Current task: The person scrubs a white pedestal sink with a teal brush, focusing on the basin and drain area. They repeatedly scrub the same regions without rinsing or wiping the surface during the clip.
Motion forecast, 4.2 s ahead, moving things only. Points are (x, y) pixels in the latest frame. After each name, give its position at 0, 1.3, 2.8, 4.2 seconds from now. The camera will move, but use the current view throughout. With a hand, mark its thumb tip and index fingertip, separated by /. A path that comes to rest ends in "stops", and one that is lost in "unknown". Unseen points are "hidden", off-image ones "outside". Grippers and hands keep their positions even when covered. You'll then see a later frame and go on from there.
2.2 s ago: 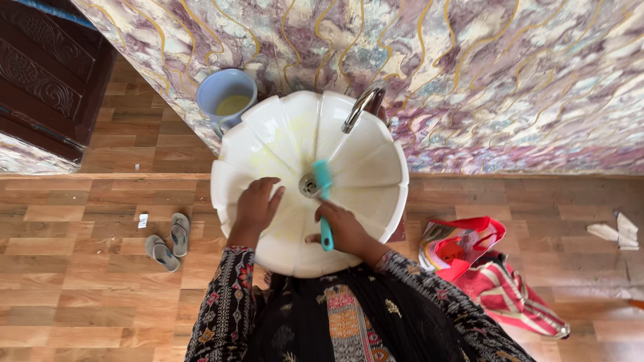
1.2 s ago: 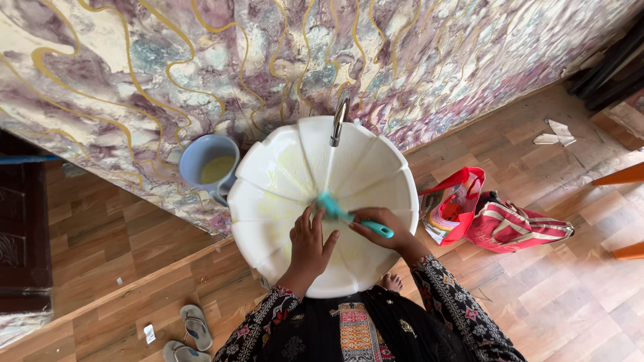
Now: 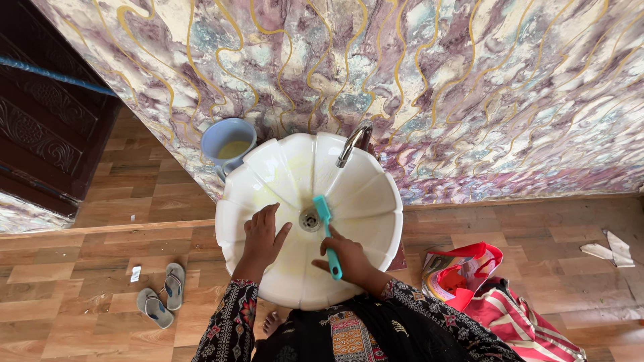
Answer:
teal scrub brush: (328, 237) (301, 241) (323, 238) (292, 235)
left hand: (293, 220)/(279, 197) (286, 216)/(275, 192) (302, 238)/(296, 214) (300, 243)/(300, 234)
right hand: (319, 265)/(329, 254) (296, 259)/(303, 253) (314, 264)/(321, 256) (374, 302)/(347, 210)

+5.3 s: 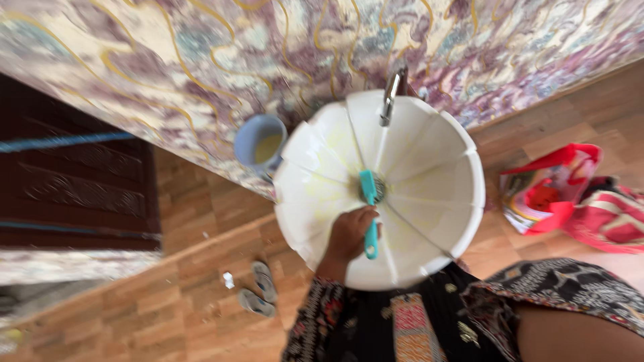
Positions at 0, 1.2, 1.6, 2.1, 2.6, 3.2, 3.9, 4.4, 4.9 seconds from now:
teal scrub brush: (370, 213) (382, 248) (398, 240) (403, 215) (409, 220) (408, 238) (401, 229) (398, 209) (399, 210)
left hand: (381, 224)/(376, 215) (389, 263)/(389, 246) (369, 230)/(364, 223) (394, 251)/(390, 233) (427, 294)/(431, 286) (356, 214)/(352, 211) (363, 220)/(359, 225) (360, 218)/(356, 227) (358, 216)/(354, 227)
right hand: (359, 268)/(351, 168) (399, 286)/(385, 273) (407, 280)/(419, 262) (416, 259)/(427, 244) (427, 257)/(439, 241) (432, 259)/(434, 250) (419, 257)/(426, 244) (411, 249)/(418, 237) (410, 255)/(413, 240)

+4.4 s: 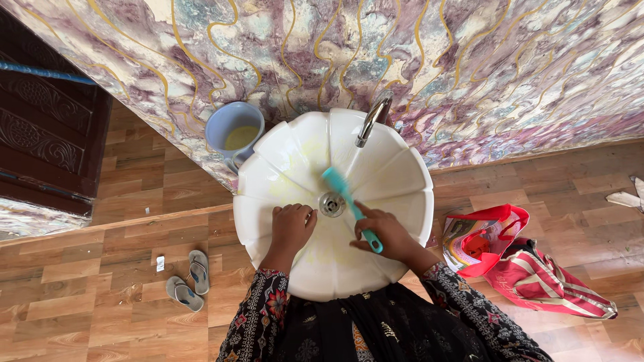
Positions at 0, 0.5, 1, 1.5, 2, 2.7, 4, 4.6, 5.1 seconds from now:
teal scrub brush: (353, 209) (353, 210) (344, 226) (341, 224) (347, 208) (345, 235) (347, 239) (363, 203) (346, 232)
left hand: (316, 208)/(310, 216) (315, 206)/(308, 214) (314, 206)/(308, 213) (313, 206)/(307, 213) (312, 206)/(306, 213) (309, 205)/(301, 214) (303, 202)/(298, 210) stops
right hand: (354, 248)/(363, 239) (351, 253)/(358, 240) (355, 259)/(361, 248) (352, 258)/(355, 245) (347, 246)/(355, 235) (352, 254)/(357, 249) (355, 252)/(366, 247) (355, 235)/(367, 233) (356, 251)/(368, 245)

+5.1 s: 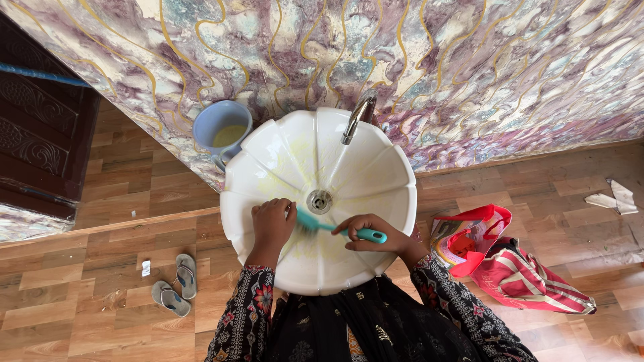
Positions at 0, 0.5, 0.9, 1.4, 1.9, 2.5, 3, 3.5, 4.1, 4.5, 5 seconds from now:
teal scrub brush: (339, 229) (345, 215) (345, 210) (340, 228) (344, 216) (348, 231) (367, 207) (353, 239) (352, 242) (362, 248) (371, 245)
left hand: (295, 200)/(291, 206) (296, 201)/(292, 208) (297, 202)/(293, 208) (297, 201)/(293, 207) (299, 201)/(294, 207) (308, 198)/(302, 204) (309, 198)/(304, 205) (310, 199)/(305, 206) (311, 200)/(307, 206) (319, 201)/(313, 208) (309, 204)/(313, 207)
right hand: (349, 248)/(361, 242) (345, 244)/(357, 241) (344, 240)/(358, 237) (347, 248)/(359, 242) (343, 249)/(356, 244) (351, 251)/(362, 246) (357, 245)/(368, 240) (363, 251)/(372, 245) (363, 261)/(373, 255) (373, 263)/(383, 256) (384, 268)/(395, 263)

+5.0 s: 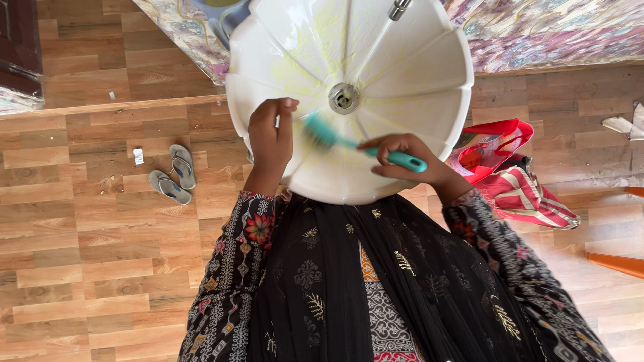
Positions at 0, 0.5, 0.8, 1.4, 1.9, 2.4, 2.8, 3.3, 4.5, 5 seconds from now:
teal scrub brush: (364, 147) (359, 130) (353, 127) (345, 126) (383, 79) (361, 117) (405, 63) (396, 75) (348, 123) (375, 165)
left hand: (287, 100)/(294, 104) (244, 97)/(277, 95) (278, 105)/(285, 105) (259, 120)/(258, 118) (283, 135)/(278, 132) (275, 136)/(270, 132) (310, 147)/(305, 139) (327, 137)/(302, 139) (366, 127)/(337, 116) (381, 160)/(371, 150)
right hand: (379, 172)/(391, 165) (362, 162)/(372, 156) (357, 162)/(363, 156) (360, 154)/(366, 145) (379, 124)/(384, 119) (377, 141)/(384, 130) (429, 69)/(433, 51) (410, 83)/(413, 71) (357, 151)/(322, 122) (365, 77)/(349, 67)

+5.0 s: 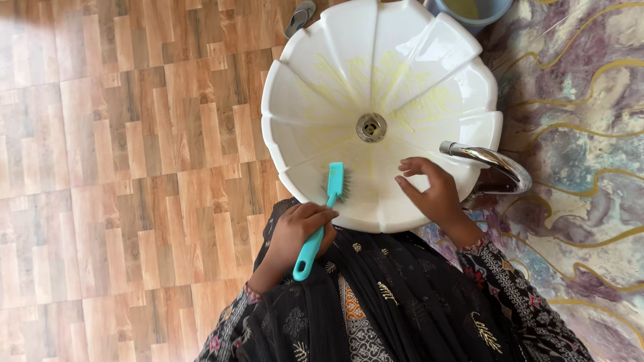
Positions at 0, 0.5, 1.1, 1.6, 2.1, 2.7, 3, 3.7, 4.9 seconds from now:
teal scrub brush: (322, 220) (340, 194) (362, 159) (364, 114) (340, 117) (327, 116) (344, 105) (360, 97) (328, 116)
left hand: (329, 224)/(335, 213) (342, 209)/(345, 198) (373, 170)/(367, 169) (374, 118)/(370, 118) (356, 114)/(358, 121) (347, 105)/(356, 103) (361, 95)/(371, 93) (372, 96)/(363, 105) (336, 99)/(344, 104)
right hand: (398, 181)/(403, 164) (415, 147)/(418, 144) (417, 146)/(418, 143) (411, 148)/(413, 147) stops

